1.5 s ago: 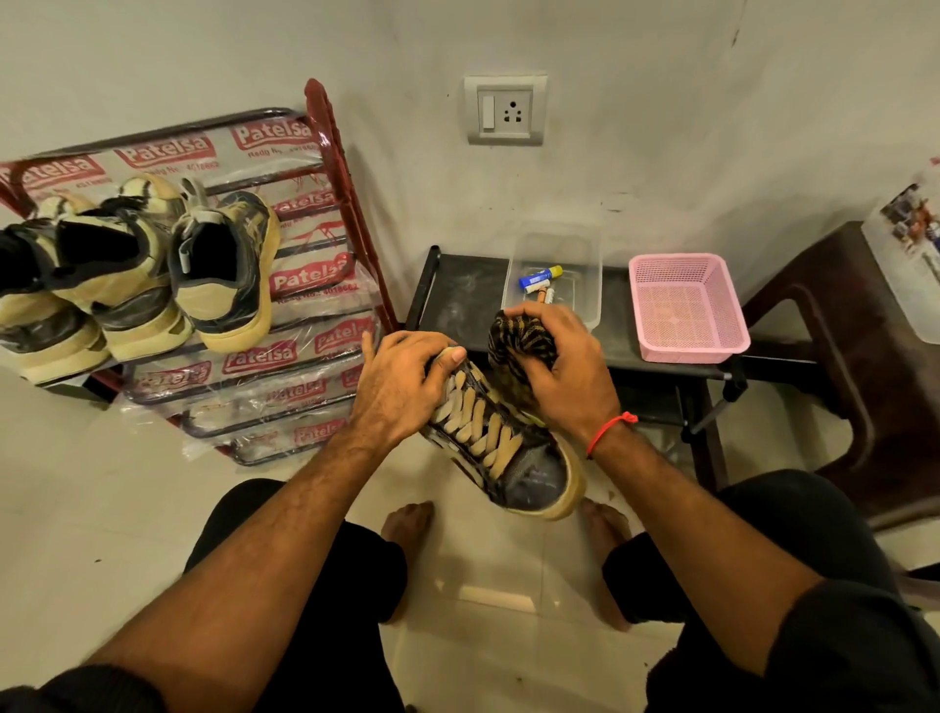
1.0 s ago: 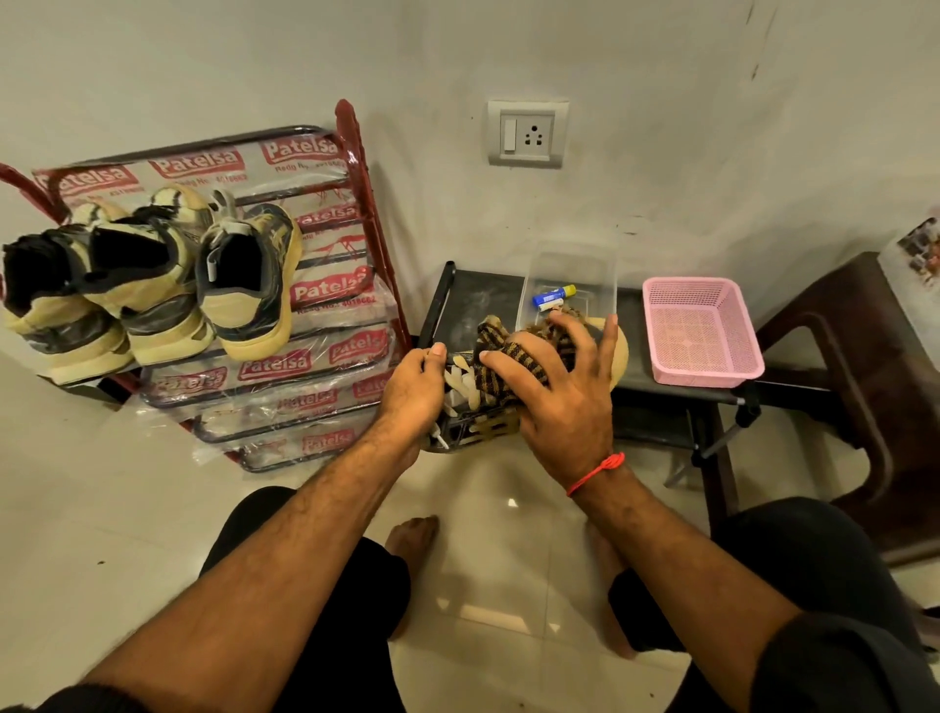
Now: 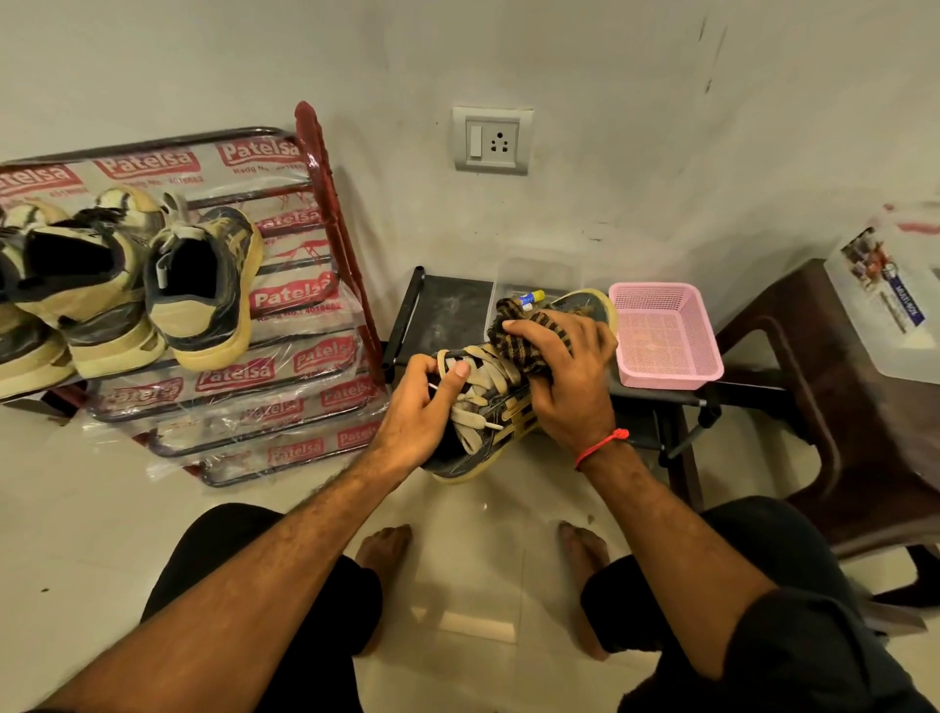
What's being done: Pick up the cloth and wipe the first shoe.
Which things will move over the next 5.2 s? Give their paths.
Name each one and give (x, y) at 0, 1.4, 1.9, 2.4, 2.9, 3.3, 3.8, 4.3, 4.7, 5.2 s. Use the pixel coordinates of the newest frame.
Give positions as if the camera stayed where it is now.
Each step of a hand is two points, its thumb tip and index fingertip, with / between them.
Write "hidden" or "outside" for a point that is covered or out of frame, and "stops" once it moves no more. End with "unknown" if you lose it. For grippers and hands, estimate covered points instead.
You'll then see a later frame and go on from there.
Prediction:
dark gray and cream sneaker: (499, 394) (495, 369) (482, 368) (482, 369) (489, 393) (474, 385) (483, 390) (479, 392) (477, 399) (454, 363)
black and tan striped cloth: (529, 341) (578, 328) (552, 323) (569, 324) (576, 366) (541, 357) (579, 351) (581, 357) (576, 374) (486, 390)
left hand: (460, 363)/(454, 376) (426, 369)/(429, 356) (423, 362)/(416, 342) (417, 366)/(412, 349) (429, 378)/(426, 364) (410, 365)/(414, 349) (423, 375)/(425, 362) (420, 375)/(421, 359) (414, 376)/(418, 362) (399, 367)/(402, 359)
right hand: (539, 367)/(516, 315) (575, 361)/(559, 312) (555, 361)/(536, 311) (573, 331)/(565, 288) (567, 359)/(556, 341) (533, 381)/(533, 331) (572, 367)/(559, 337) (577, 367)/(562, 336) (569, 380)/(554, 360) (485, 419)/(471, 369)

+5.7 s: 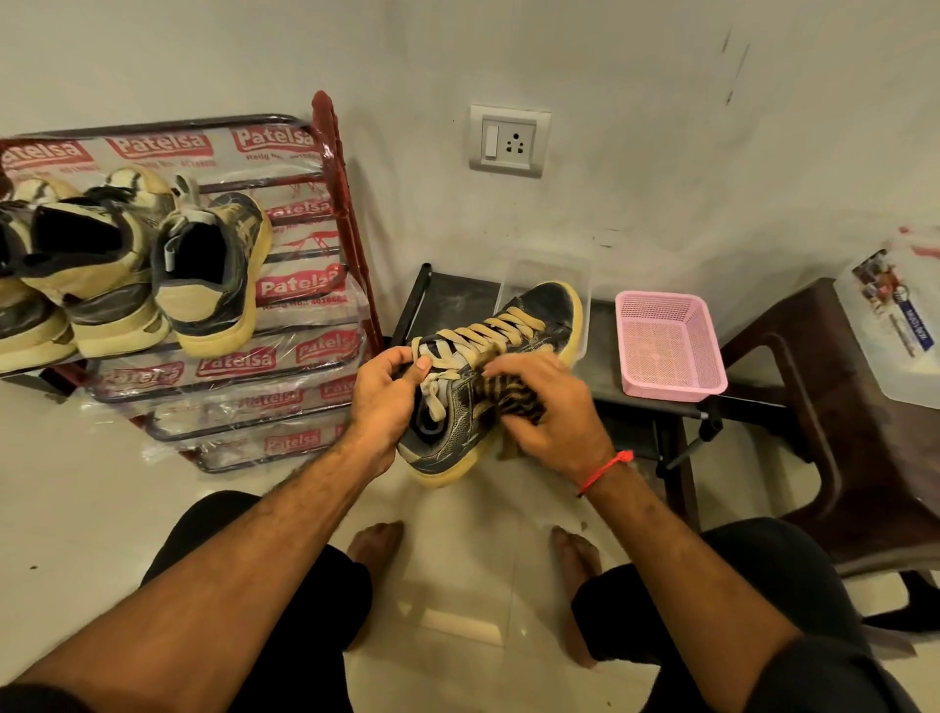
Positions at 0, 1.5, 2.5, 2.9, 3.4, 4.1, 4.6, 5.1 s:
dark gray and cream sneaker: (477, 368) (474, 385) (470, 379) (474, 382) (462, 374) (463, 387) (471, 385) (488, 394)
black and tan striped cloth: (511, 394) (531, 374) (526, 383) (553, 345) (517, 378) (510, 401) (563, 355) (562, 358)
left hand: (425, 362)/(437, 354) (419, 364)/(431, 359) (416, 362)/(428, 357) (421, 363)/(431, 365) (397, 398)/(408, 378) (422, 363)/(432, 363) (419, 363)/(434, 367) (452, 343)/(467, 370)
right hand: (504, 412)/(491, 370) (518, 390)/(512, 353) (514, 400)/(502, 363) (548, 368)/(536, 328) (517, 391)/(503, 352) (528, 397)/(508, 354) (558, 370)/(551, 328) (544, 376)/(544, 333)

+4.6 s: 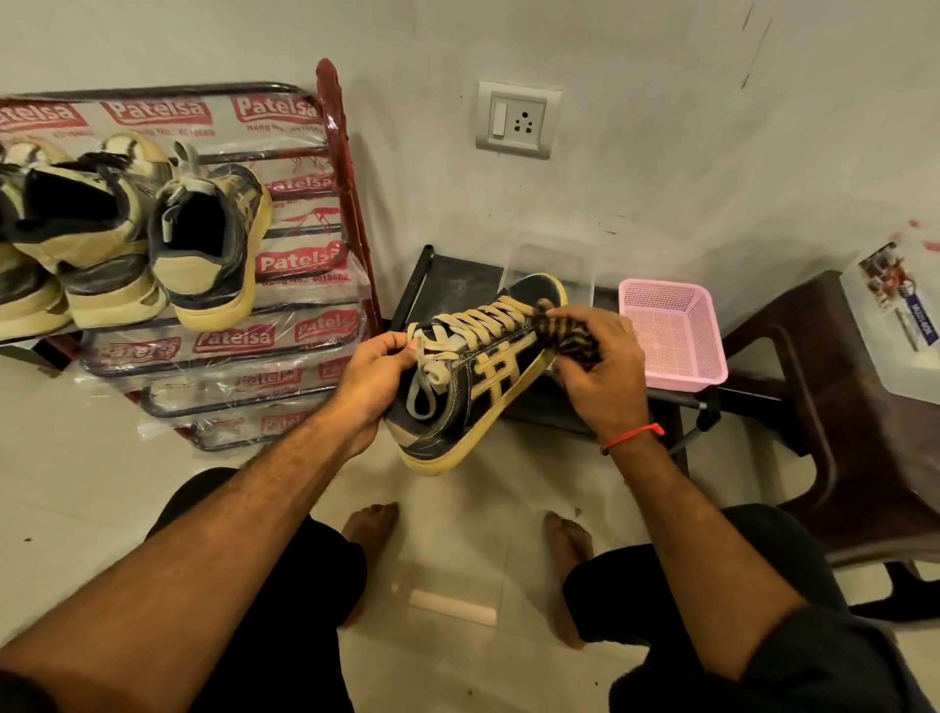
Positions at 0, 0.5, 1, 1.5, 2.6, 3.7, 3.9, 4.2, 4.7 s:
dark gray and cream sneaker: (473, 368) (489, 377) (469, 394) (457, 389) (455, 398) (455, 379) (441, 383) (454, 395) (467, 405)
black and tan striped cloth: (567, 340) (566, 343) (530, 339) (511, 387) (521, 354) (547, 333) (509, 390) (519, 370) (535, 325)
left hand: (420, 344)/(436, 348) (456, 324)/(469, 352) (495, 379)/(434, 282) (486, 379)/(430, 272) (480, 390)/(431, 293) (453, 324)/(471, 329) (445, 312)/(452, 319) (434, 298)/(471, 323) (457, 308)/(497, 350)
right hand: (561, 355)/(556, 311) (547, 360)/(548, 316) (527, 356)/(513, 312) (510, 392)/(490, 359) (516, 368)/(502, 332) (525, 353)/(516, 309) (498, 402)/(471, 369) (506, 388)/(483, 350) (535, 335)/(521, 290)

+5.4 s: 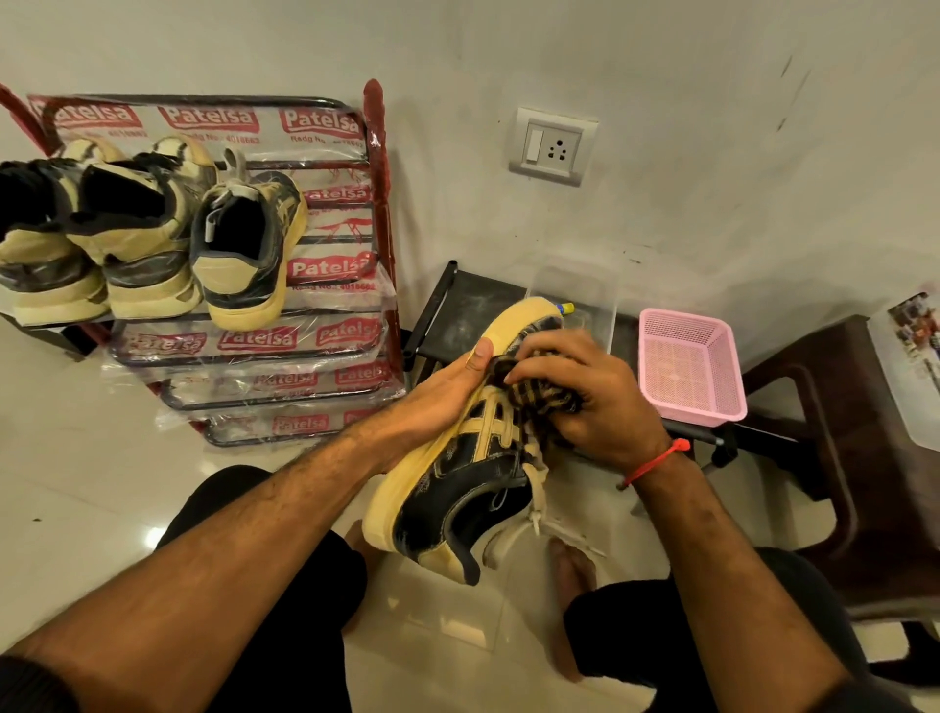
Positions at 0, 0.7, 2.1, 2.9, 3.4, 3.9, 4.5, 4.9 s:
dark gray and cream sneaker: (473, 441) (471, 442) (431, 361) (432, 353) (445, 368) (458, 373) (450, 374) (448, 368)
black and tan striped cloth: (540, 391) (580, 357) (488, 425) (477, 428) (532, 378) (549, 371) (495, 415) (497, 407)
left hand: (490, 334)/(499, 343) (498, 356)/(494, 332) (426, 312)/(364, 291) (397, 284)/(344, 268) (405, 310)/(457, 337) (446, 330)/(468, 360) (439, 351)/(461, 364) (445, 357)/(434, 349)
right hand: (530, 399)/(511, 376) (584, 368)/(570, 333) (488, 429)/(463, 393) (477, 441)/(461, 405) (512, 385)/(517, 341) (530, 378)/(540, 332) (476, 433)/(458, 395) (480, 428)/(466, 392)

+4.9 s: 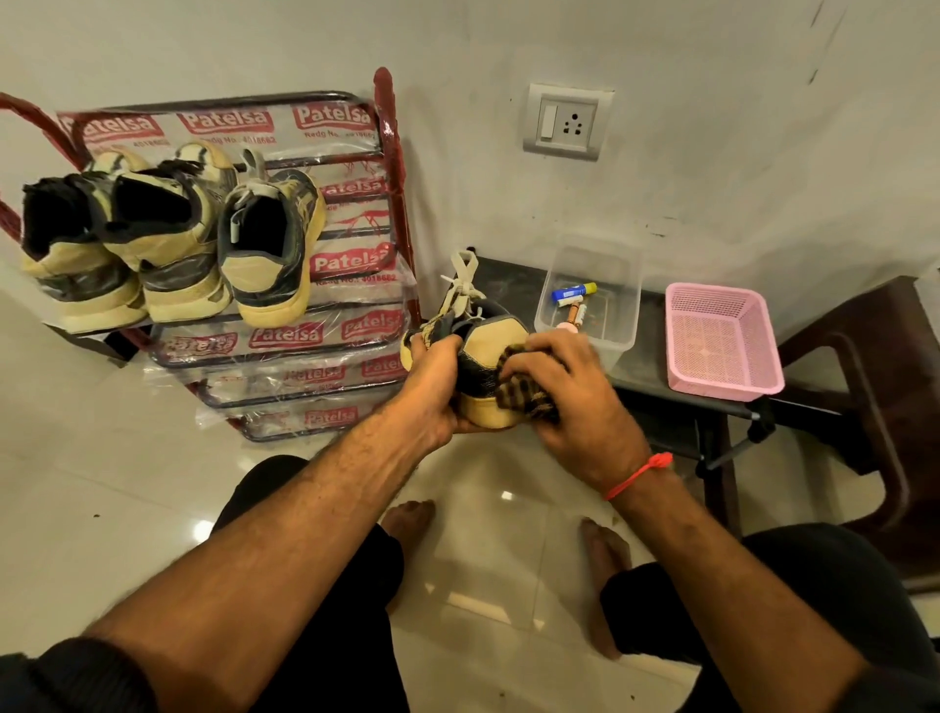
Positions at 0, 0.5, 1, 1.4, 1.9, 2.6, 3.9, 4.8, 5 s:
dark gray and cream sneaker: (473, 353) (489, 365) (499, 350) (494, 350) (487, 314) (484, 344) (482, 354) (505, 372) (484, 369)
black and tan striped cloth: (524, 388) (557, 372) (540, 362) (493, 356) (489, 369) (553, 333) (577, 321) (619, 324) (595, 330)
left hand: (470, 342)/(458, 335) (474, 322)/(494, 335) (478, 295)/(513, 320) (476, 304)/(511, 311) (458, 291)/(486, 301) (455, 297)/(456, 315) (389, 321)/(404, 339) (408, 341)/(404, 348) (385, 331)/(385, 344)
right hand: (509, 410)/(493, 375) (545, 379)/(534, 344) (520, 389)/(513, 335) (528, 373)/(502, 313) (524, 391)/(484, 344) (561, 363)/(535, 306) (611, 357)/(572, 307) (632, 357)/(602, 305) (609, 360)/(583, 308)

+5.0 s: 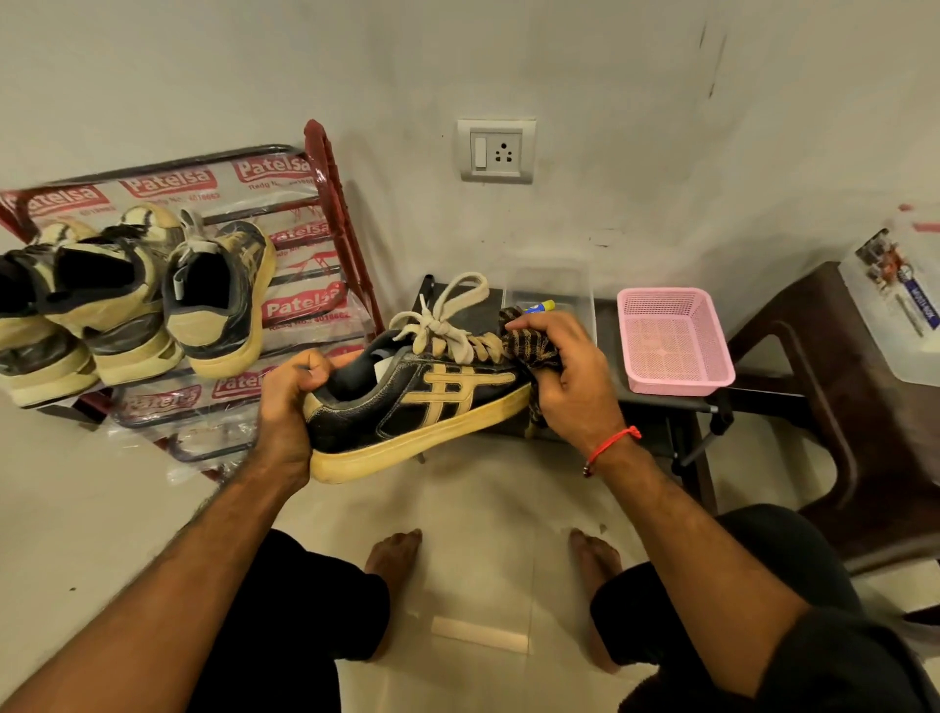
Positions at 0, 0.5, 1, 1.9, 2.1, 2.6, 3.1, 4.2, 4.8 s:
dark gray and cream sneaker: (426, 397) (430, 409) (429, 391) (448, 359) (454, 376) (471, 400) (409, 370) (231, 286) (293, 237)
black and tan striped cloth: (530, 347) (570, 343) (568, 342) (482, 382) (511, 361) (544, 359) (553, 379) (434, 342) (427, 341)
left hand: (324, 371)/(324, 384) (312, 382)/(310, 391) (359, 394)/(347, 392) (428, 409)/(405, 402) (428, 414)/(403, 412) (433, 427)/(412, 426) (362, 361)/(351, 373) (275, 297)/(201, 289) (344, 282)/(292, 265)
right hand: (548, 374)/(516, 327) (584, 361)/(559, 319) (572, 324)/(579, 292) (517, 400)/(461, 365) (540, 378)/(492, 344) (573, 375)/(540, 340) (552, 355)/(556, 331) (441, 303)/(447, 279) (437, 321)/(447, 280)

